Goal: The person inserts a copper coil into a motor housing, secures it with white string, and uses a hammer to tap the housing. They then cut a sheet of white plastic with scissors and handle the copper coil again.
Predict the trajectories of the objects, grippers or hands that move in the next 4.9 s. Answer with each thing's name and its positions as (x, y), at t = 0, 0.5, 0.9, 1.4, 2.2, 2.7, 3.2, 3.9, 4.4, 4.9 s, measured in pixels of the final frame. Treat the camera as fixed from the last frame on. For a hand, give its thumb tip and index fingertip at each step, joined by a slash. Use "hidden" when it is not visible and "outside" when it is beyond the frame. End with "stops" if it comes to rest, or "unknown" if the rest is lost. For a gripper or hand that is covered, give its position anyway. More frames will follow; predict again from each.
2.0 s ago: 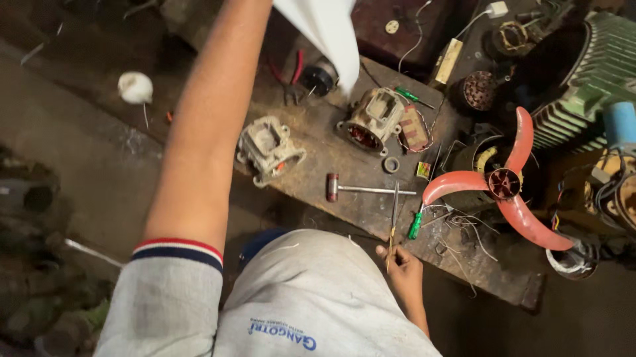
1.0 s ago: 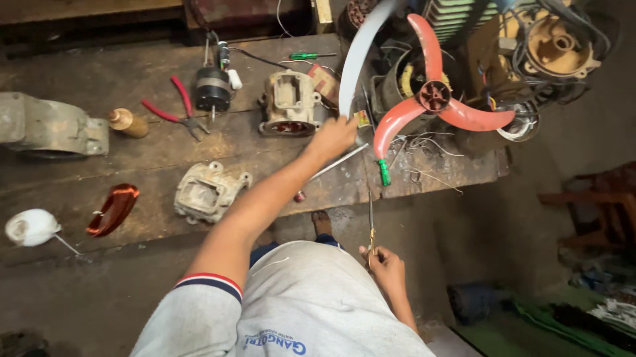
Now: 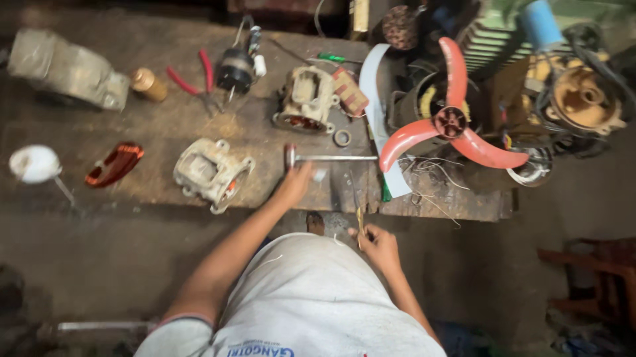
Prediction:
brass-handled scissors: (359, 214) (346, 202) (341, 197) (338, 209) (344, 177) (338, 160) stops
small white plastic piece: (319, 175) (330, 149) (332, 159) (323, 173) (318, 198) (325, 205) (332, 181) (352, 178) (366, 176) (366, 176)
copper wire coil: (114, 165) (114, 165) (114, 165) (114, 165) (114, 165) (114, 165) (114, 165) (114, 165) (95, 167) (74, 158)
copper wire coil: (114, 165) (114, 165) (114, 165) (114, 165) (114, 165) (114, 165) (114, 165) (114, 165) (95, 167) (74, 158)
left hand: (311, 172)/(313, 165) (323, 157)/(322, 155) (327, 169)/(326, 164) (321, 170)/(322, 173) (317, 205)/(317, 195) (317, 211)/(315, 205) (322, 183)/(320, 181) (266, 222)/(267, 222) (107, 178)/(81, 166) (76, 164)/(76, 165)
right hand: (353, 232)/(363, 243) (343, 220)/(345, 232) (339, 219)/(346, 231) (335, 233)/(351, 241) (357, 191)/(356, 185) (327, 215)/(325, 205) (356, 174)/(355, 162) (347, 178)/(344, 169) (267, 187)/(268, 182) (204, 188)/(206, 184)

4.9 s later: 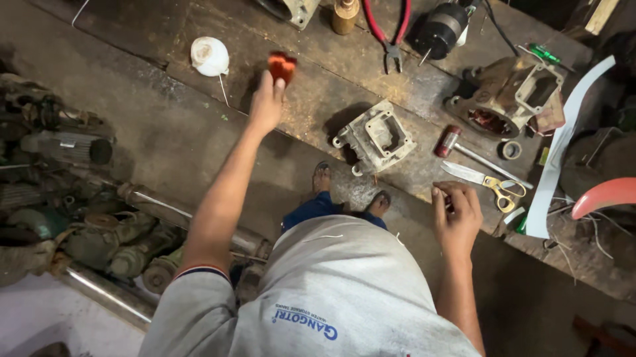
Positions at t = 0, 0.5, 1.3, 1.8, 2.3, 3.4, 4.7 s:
copper wire coil: (281, 71) (433, 173) (513, 178) (454, 171) (434, 174) (434, 184) (417, 240)
copper wire coil: (281, 71) (432, 172) (512, 178) (453, 170) (433, 174) (434, 187) (437, 195)
grey metal motor housing: (376, 138) (376, 138) (376, 138) (376, 138) (376, 138) (390, 151) (394, 174)
left hand: (283, 79)/(276, 78) (424, 172)/(428, 176) (422, 216)/(420, 214) (403, 220)/(399, 215) (352, 129)/(349, 128) (378, 180)/(363, 148) (413, 246)/(420, 209)
right hand: (435, 189)/(438, 186) (443, 219)/(431, 204) (497, 215)/(506, 209) (449, 197)/(455, 188) (425, 195)/(435, 193) (432, 208)/(437, 204) (429, 256)/(420, 251)

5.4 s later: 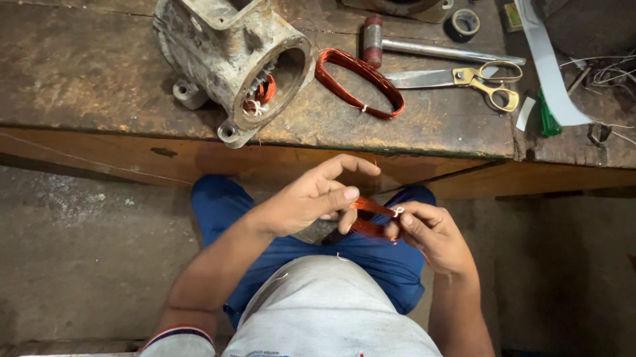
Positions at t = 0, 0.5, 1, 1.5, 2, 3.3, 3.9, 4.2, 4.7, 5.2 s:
copper wire coil: (371, 216) (360, 211) (357, 225) hidden hidden (350, 213) (351, 219) (349, 201) (360, 191) (392, 191)
left hand: (354, 192)/(376, 173) (325, 187)/(341, 177) (354, 224)/(358, 217) (361, 216)/(351, 229) (360, 237)/(358, 245) (332, 232)/(344, 230) (323, 224)/(330, 212) (321, 197)/(328, 188) (341, 204)/(345, 186) (215, 185)/(204, 171)
right hand: (405, 215)/(389, 207) (503, 210)/(581, 207) (392, 220)/(380, 208) (372, 226)/(382, 220) (381, 238)/(379, 235) (393, 248)/(419, 219) (345, 235)/(352, 194) (333, 226)/(354, 185) (341, 209)/(349, 198) (374, 208)/(381, 204)

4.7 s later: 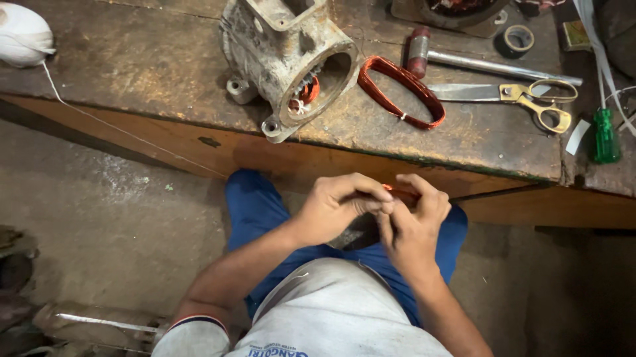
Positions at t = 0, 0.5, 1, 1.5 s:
copper wire coil: (397, 193) (428, 198) (398, 127) (480, 125)
copper wire coil: (400, 92) (400, 92) (400, 92) (421, 116)
grey metal motor housing: (288, 60) (288, 60) (297, 43) hidden
left hand: (378, 203)/(384, 187) (261, 173)/(252, 160) (309, 2)/outside unknown
right hand: (375, 210)/(384, 200) (408, 212)/(416, 210) (395, 154)/(412, 147) (460, 155)/(471, 159)

